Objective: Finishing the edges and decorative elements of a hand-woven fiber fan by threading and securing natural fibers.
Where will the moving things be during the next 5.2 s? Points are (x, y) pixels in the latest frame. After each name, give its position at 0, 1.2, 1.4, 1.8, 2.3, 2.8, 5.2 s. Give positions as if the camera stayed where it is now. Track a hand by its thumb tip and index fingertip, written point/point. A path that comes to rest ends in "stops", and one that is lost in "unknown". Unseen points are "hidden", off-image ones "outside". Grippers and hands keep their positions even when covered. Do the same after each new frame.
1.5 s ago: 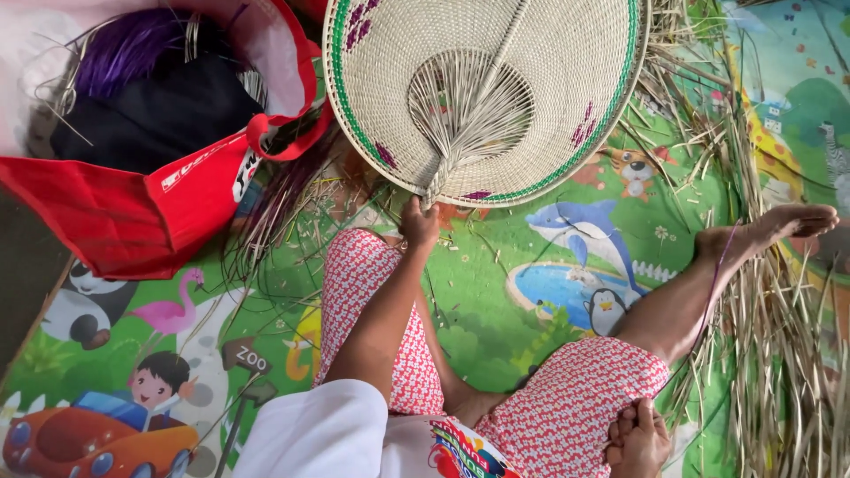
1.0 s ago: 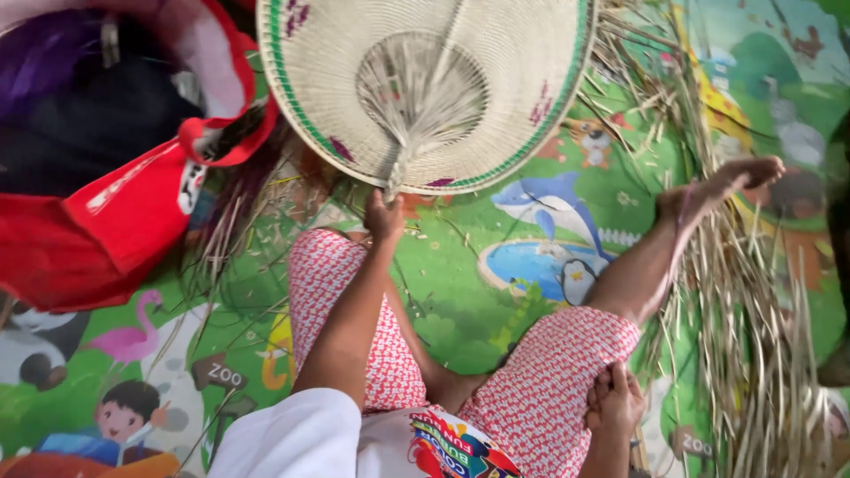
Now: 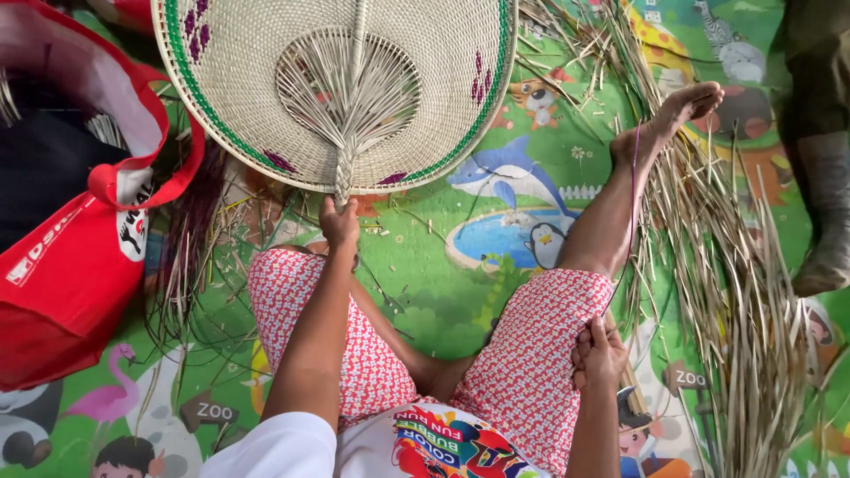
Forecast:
round woven fiber fan: (357, 36) (368, 41) (373, 42) (379, 44) (383, 48) (393, 49) (484, 183)
left hand: (352, 202)/(325, 197) (357, 202)/(344, 198) (364, 205)/(349, 198) (370, 207)/(358, 200) (361, 209)/(347, 200) (360, 209)/(341, 200) (367, 140)/(336, 132)

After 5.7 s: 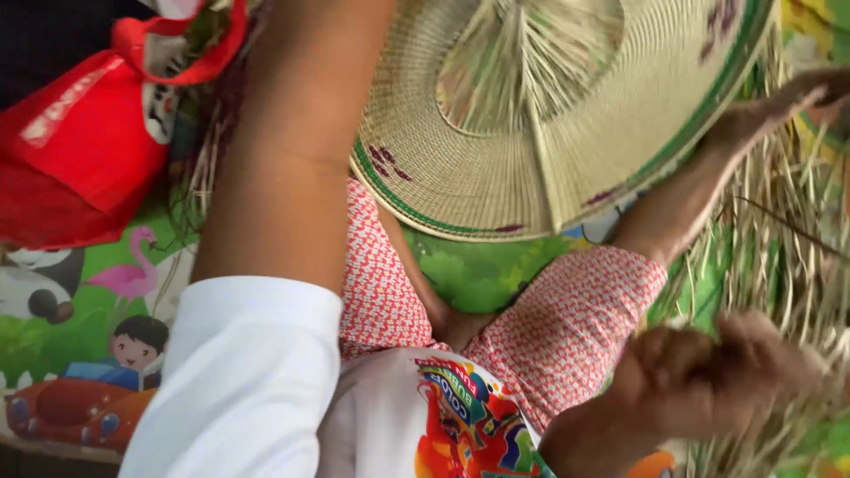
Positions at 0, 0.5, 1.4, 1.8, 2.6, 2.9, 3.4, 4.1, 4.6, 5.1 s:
round woven fiber fan: (525, 111) (517, 110) (500, 116) (497, 135) (515, 120) stops
thin purple fiber strand: hidden (657, 185) (658, 170) (652, 172) (409, 180) (407, 182) (405, 185) (412, 181) stops
right hand: (754, 297)/(739, 311) (606, 235)/(596, 244) (573, 227)/(575, 227) (583, 231)/(580, 233) (470, 258)/(471, 256) (502, 234)/(489, 242) (470, 250)/(462, 261) (496, 238)/(485, 246) (545, 230)/(534, 227) (849, 145)/(812, 135)

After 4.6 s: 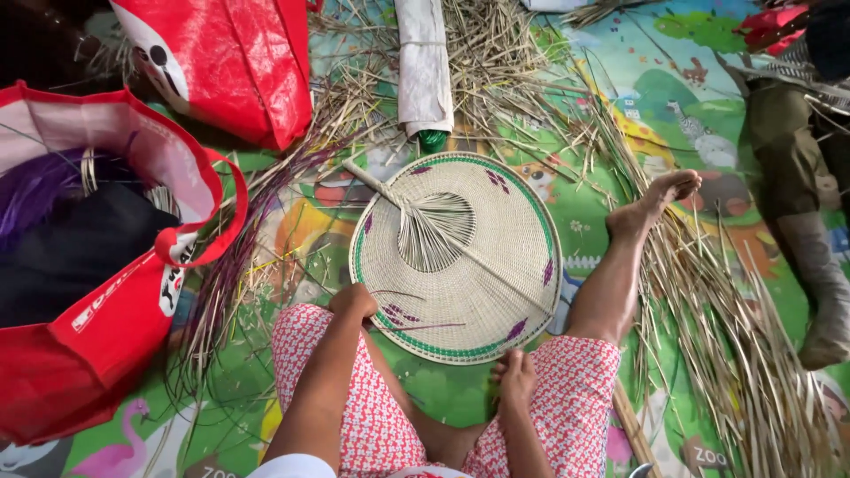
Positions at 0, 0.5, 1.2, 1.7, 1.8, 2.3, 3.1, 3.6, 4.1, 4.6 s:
thin purple fiber strand: (394, 323) (393, 328) (390, 326) (397, 332) (396, 334) (399, 334) (397, 338) (398, 339) (388, 340) (379, 342)
small wooden weaving pick: hidden hidden hidden (582, 330) hidden hidden hidden hidden hidden (467, 375)
left hand: (364, 311)/(362, 310) (358, 294)/(355, 295) (358, 300)/(356, 300) (364, 282)/(358, 291) (357, 275)/(356, 284) (362, 275)/(363, 285) (369, 282)/(365, 291) (370, 281)/(368, 290) (352, 266)/(352, 269) (350, 285)/(347, 289)
right hand: (518, 352)/(507, 351) (688, 247)/(670, 243) (693, 186)/(706, 183) (577, 335)/(553, 344) (574, 352)/(564, 366) (543, 360)/(542, 380) (554, 359)/(538, 380) (597, 400)/(613, 419) (625, 349)/(636, 362) (492, 359)/(480, 370)

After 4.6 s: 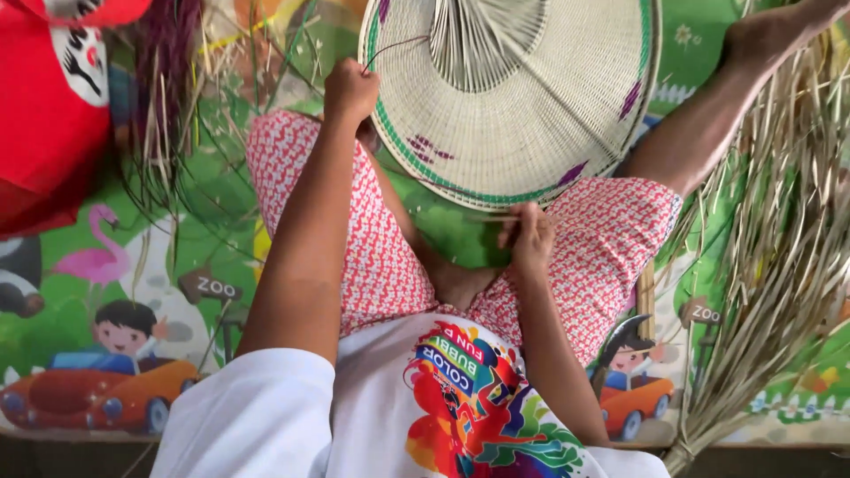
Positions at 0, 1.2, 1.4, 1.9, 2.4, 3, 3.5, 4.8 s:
thin purple fiber strand: (398, 157) (387, 172) (390, 176) (397, 170) (395, 173) (395, 171) hidden (383, 185)
small wooden weaving pick: (497, 218) (467, 180) (464, 175) (473, 174) (475, 174) (474, 175) hidden (469, 194)
left hand: (369, 77)/(365, 81) (369, 81)/(364, 75) (373, 80)/(366, 73) (375, 77)/(368, 67) (377, 77)/(369, 65) (376, 77)/(369, 70) (378, 89)/(374, 88) (360, 96)/(356, 90)
right hand: (531, 207)/(513, 215) (493, 181)/(489, 180) (487, 177)/(485, 176) (489, 174)/(488, 174) (484, 173)/(491, 176) (483, 173)/(490, 177) (484, 184)/(489, 187) (479, 194)/(483, 195)

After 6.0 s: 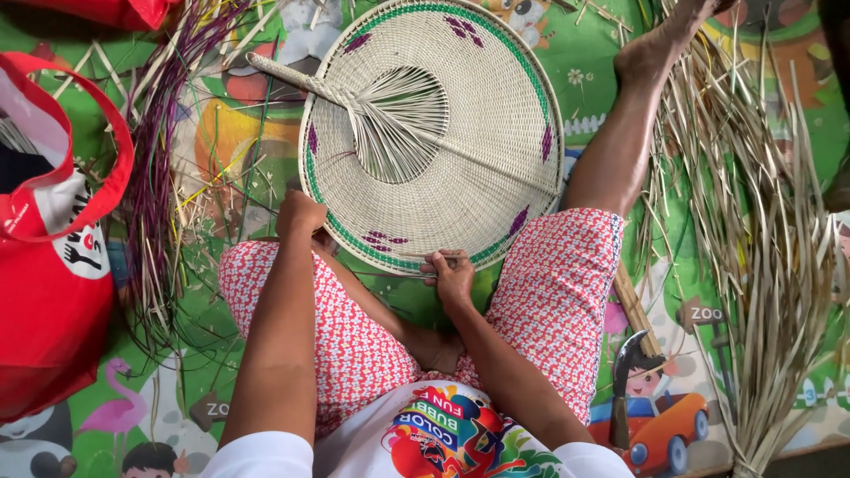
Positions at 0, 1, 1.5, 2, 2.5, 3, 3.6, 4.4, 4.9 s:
thin purple fiber strand: (355, 271) (359, 272) (366, 257) stops
small wooden weaving pick: (432, 256) (433, 256) (439, 244) (434, 243) stops

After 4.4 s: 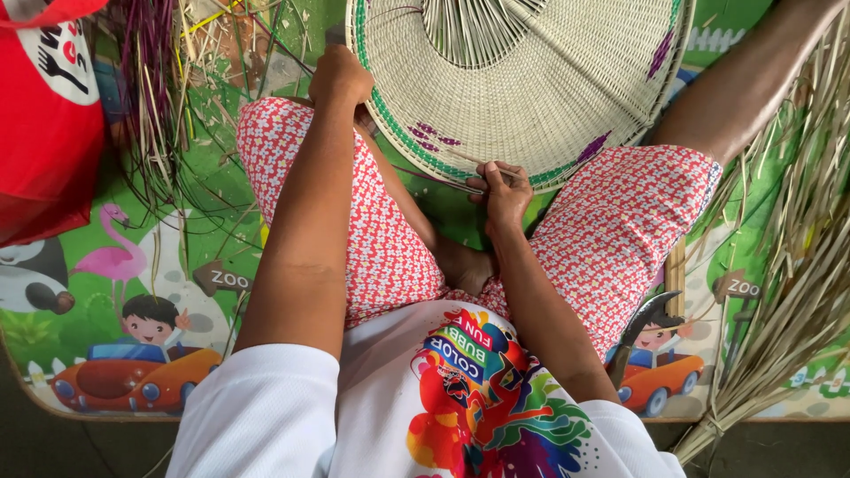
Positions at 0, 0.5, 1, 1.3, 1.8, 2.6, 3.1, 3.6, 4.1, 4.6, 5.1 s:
round woven fiber fan: (523, 35) (523, 35) (539, 29) (543, 15) outside outside outside outside outside outside outside
small wooden weaving pick: (482, 163) (484, 164) (523, 184) (560, 193) hidden hidden hidden hidden hidden hidden hidden
left hand: (356, 82)/(347, 71) (355, 81)/(349, 71) (366, 79)/(361, 77) (369, 30)/(369, 30) (408, 129)/(392, 129) (386, 120)/(368, 92) (359, 89)/(357, 75) (329, 54)/(317, 54) (323, 54)/(312, 49) (336, 62)/(318, 45) (335, 64)/(306, 43)
right hand: (492, 164)/(498, 165) (494, 165)/(499, 166) (537, 165)/(531, 160) (548, 178)/(541, 191) (624, 115)/(650, 105) (544, 191)/(535, 197) (550, 200)/(544, 205) (550, 204)/(544, 212) (541, 199)/(530, 208) stops

